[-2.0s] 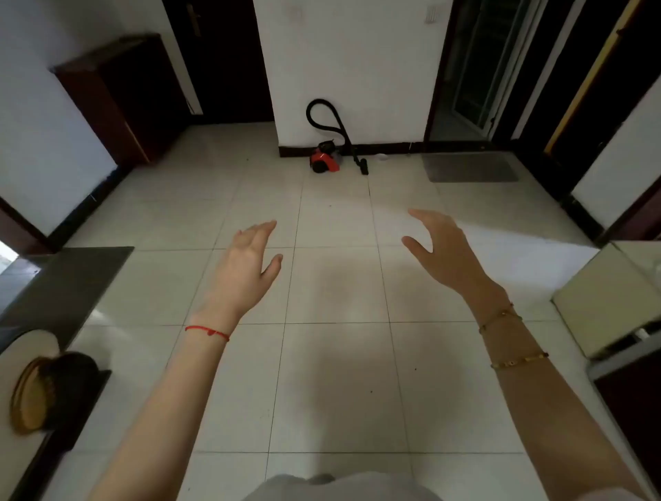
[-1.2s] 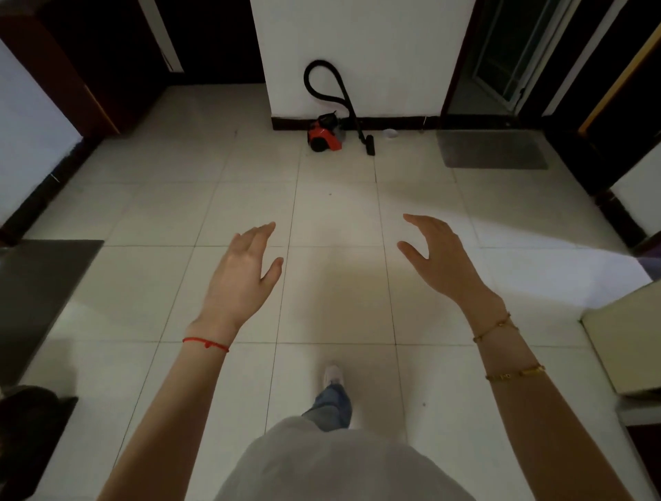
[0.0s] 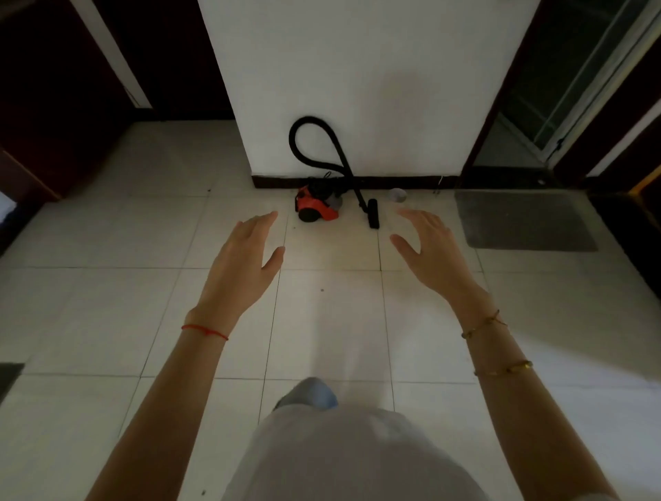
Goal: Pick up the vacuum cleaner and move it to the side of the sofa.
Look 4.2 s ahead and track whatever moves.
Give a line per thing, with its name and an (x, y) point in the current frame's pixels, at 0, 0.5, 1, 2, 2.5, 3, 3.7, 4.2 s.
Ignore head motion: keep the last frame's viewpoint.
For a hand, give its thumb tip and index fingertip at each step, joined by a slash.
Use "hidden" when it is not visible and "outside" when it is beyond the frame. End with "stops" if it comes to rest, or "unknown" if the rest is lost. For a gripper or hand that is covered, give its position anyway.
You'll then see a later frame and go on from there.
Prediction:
left hand: (282, 248)/(273, 211) (289, 134)/(283, 112) (298, 74)/(295, 60) (310, 156)/(310, 147) (320, 193)/(314, 177) (319, 199)/(316, 180) (318, 198)/(318, 192) (319, 197)/(318, 192)
right hand: (393, 235)/(400, 209) (359, 134)/(362, 121) (352, 81)/(358, 77) (340, 142)/(349, 131) (334, 175)/(346, 156) (334, 175)/(346, 157) (339, 169)/(345, 161) (338, 169)/(344, 162)

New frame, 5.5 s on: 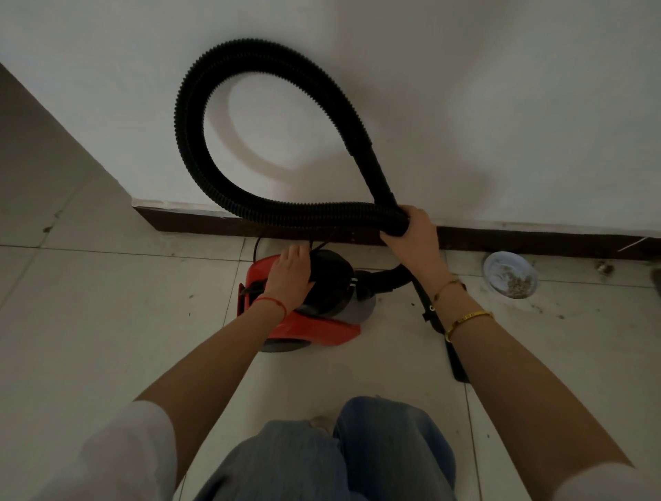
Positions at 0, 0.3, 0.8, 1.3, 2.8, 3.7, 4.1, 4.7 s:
black vacuum hose with wand and nozzle: (387, 207) (386, 209) (432, 162) hidden hidden hidden hidden hidden
right hand: (380, 232)/(396, 209) (380, 231)/(394, 212) (431, 179)/(436, 155) unknown

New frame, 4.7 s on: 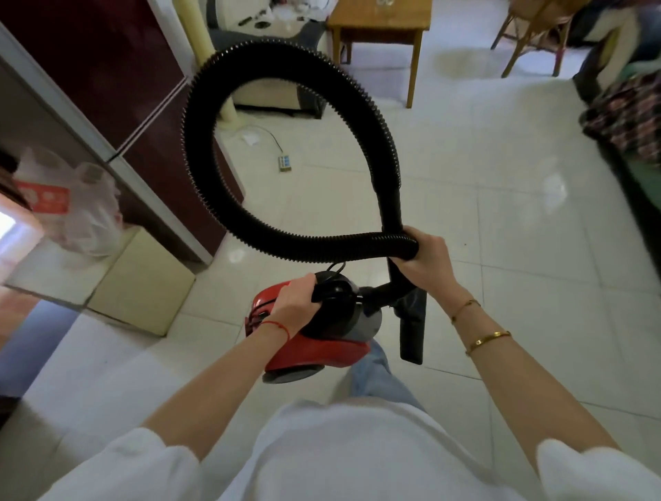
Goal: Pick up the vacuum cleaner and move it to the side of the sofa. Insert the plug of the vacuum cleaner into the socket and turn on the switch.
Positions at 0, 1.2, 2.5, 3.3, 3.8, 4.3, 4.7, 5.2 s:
red and black vacuum cleaner body: (313, 325) (339, 124) (315, 62) (310, 117) (313, 126) (312, 126) (313, 119) (308, 117)
black vacuum hose with wand and nozzle: (393, 232) (384, 33) outside (325, 65) (326, 72) (330, 71) (334, 64) (337, 57)
left hand: (314, 299)/(312, 291) (342, 72)/(340, 75) (314, 23)/(314, 21) (310, 92)/(309, 90) (311, 103)/(310, 100) (316, 104)/(310, 100) (314, 96)/(312, 98) (300, 99)/(303, 103)
right hand: (392, 253)/(390, 235) (384, 35)/(382, 27) outside (325, 68)/(325, 66) (324, 76)/(326, 72) (323, 78)/(331, 62) (320, 65)/(320, 60) (307, 90)/(310, 94)

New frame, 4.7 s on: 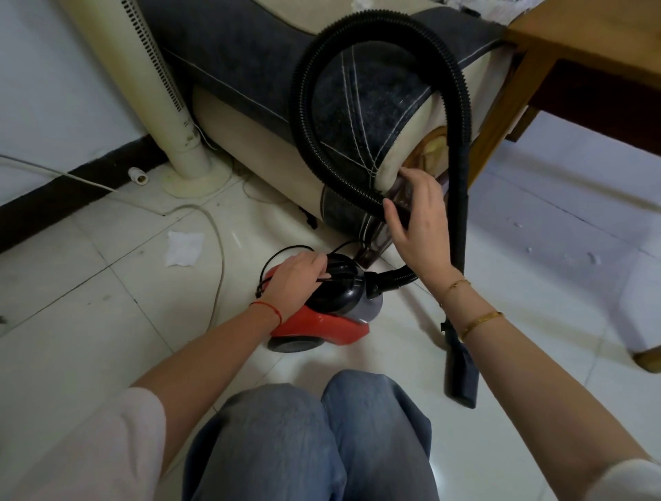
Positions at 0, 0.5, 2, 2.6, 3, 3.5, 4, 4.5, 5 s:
black vacuum hose with wand and nozzle: (456, 212) (501, 194) stops
black power plug with cord: hidden (284, 249) (163, 374) (176, 375) (175, 384) (177, 383) stops
left hand: (329, 272)/(321, 272) (269, 268)/(271, 287) (169, 413)/(143, 398) (185, 392)/(157, 382) (184, 393)/(161, 386) (186, 393)/(161, 383) (202, 318)/(195, 296) (277, 306)/(271, 285) (275, 307)/(269, 285)
right hand: (390, 197)/(404, 172) (296, 260)/(312, 270) (157, 369)/(165, 360) (166, 370)/(171, 364) (167, 378)/(164, 378) (167, 378)/(169, 375) (216, 277)/(216, 265) (316, 273)/(315, 261) (319, 273)/(314, 263)

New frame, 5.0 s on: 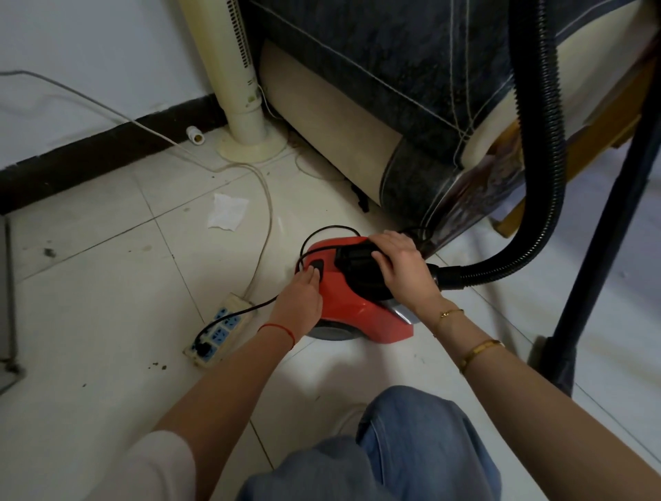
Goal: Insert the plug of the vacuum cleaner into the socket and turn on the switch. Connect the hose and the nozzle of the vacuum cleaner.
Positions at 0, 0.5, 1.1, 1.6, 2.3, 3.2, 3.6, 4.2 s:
black vacuum hose with wand and nozzle: (625, 196) (625, 196) (625, 196) (625, 195) (617, 207) (586, 166) (617, 189) outside
left hand: (317, 285)/(314, 260) (341, 264)/(339, 261) (608, 186)/(633, 154) (621, 204)/outside outside (632, 107)/(604, 126) outside/(646, 145) outside
right hand: (375, 253)/(371, 241) (404, 230)/(404, 207) outside (614, 255)/(644, 245) (638, 277)/(647, 271) (656, 151)/(613, 122) (655, 189)/(628, 172) outside

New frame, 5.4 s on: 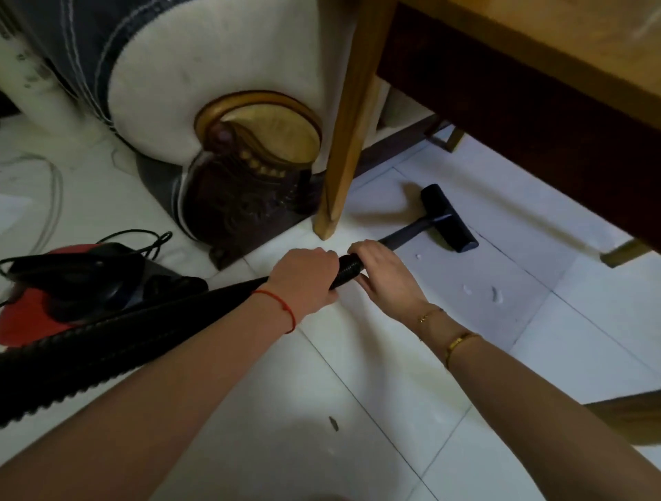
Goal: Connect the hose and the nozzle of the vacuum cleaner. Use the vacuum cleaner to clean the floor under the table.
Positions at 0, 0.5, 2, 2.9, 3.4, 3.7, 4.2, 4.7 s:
black vacuum hose with wand and nozzle: (346, 269) (344, 265) (448, 260) (377, 252) (468, 241) (479, 244) (380, 245) (309, 252)
left hand: (340, 279)/(331, 257) (337, 276)/(332, 258) (437, 265)/(435, 248) (372, 261)/(365, 246) (462, 245)/(457, 234) (471, 248)/(466, 241) (375, 254)/(368, 239) (302, 263)/(294, 247)
right hand: (349, 270)/(352, 256) (351, 265)/(357, 255) (451, 264)/(451, 249) (372, 257)/(378, 247) (460, 248)/(462, 238) (473, 252)/(472, 239) (377, 254)/(378, 242) (309, 257)/(312, 243)

